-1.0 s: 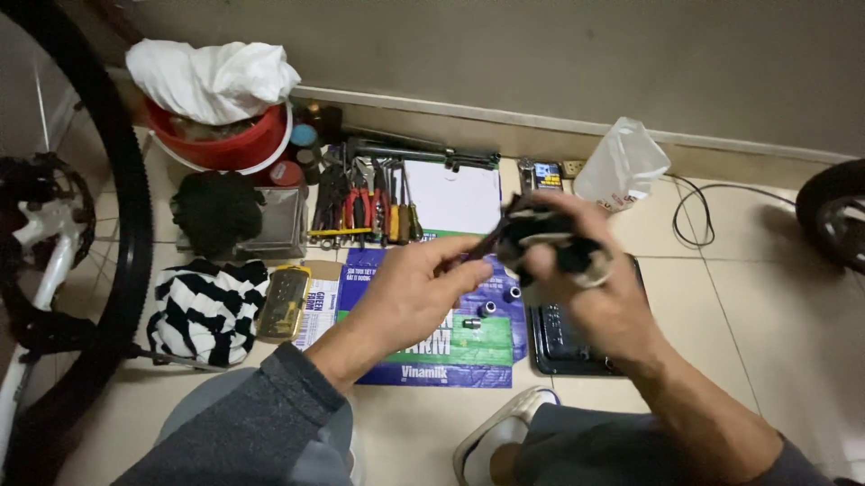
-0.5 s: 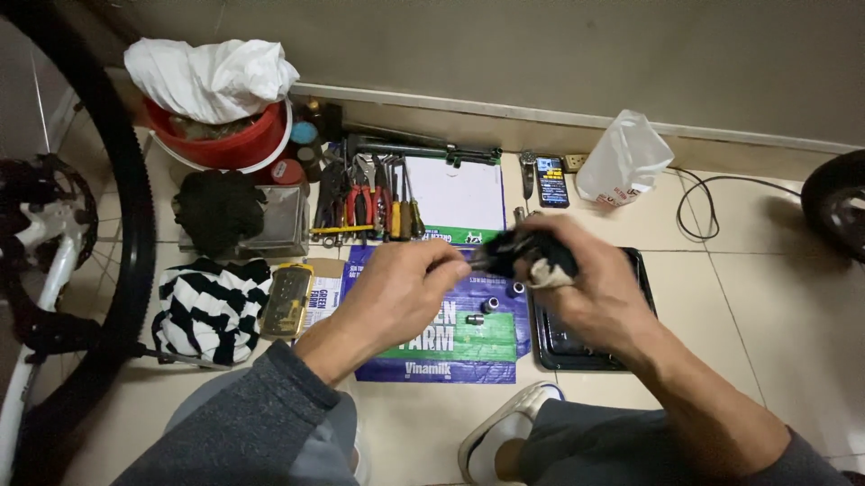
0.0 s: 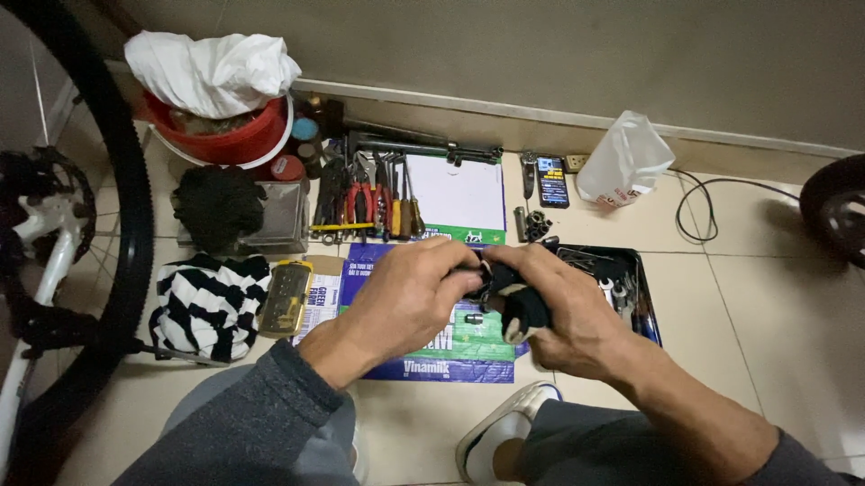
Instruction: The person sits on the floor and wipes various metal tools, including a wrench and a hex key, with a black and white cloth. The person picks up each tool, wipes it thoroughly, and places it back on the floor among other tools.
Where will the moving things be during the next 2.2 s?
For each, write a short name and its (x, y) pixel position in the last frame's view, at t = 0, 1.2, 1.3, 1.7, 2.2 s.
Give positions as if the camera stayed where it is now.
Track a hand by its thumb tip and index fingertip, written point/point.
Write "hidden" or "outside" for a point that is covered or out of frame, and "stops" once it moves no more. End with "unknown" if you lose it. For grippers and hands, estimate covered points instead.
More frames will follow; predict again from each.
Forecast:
black and white wiping cloth: (514, 300) (510, 304) (513, 310) (508, 322) (519, 288)
small metal wrench: (477, 273) (497, 277) (498, 277) (484, 265) (492, 269)
left hand: (475, 276)/(478, 273) (482, 270)/(466, 309) (492, 278)/(467, 295) (480, 251)/(466, 301) (478, 259)/(462, 294)
right hand: (506, 316)/(487, 253) (515, 331)/(492, 270) (504, 305)/(504, 265) (513, 304)/(480, 278) (516, 319)/(506, 268)

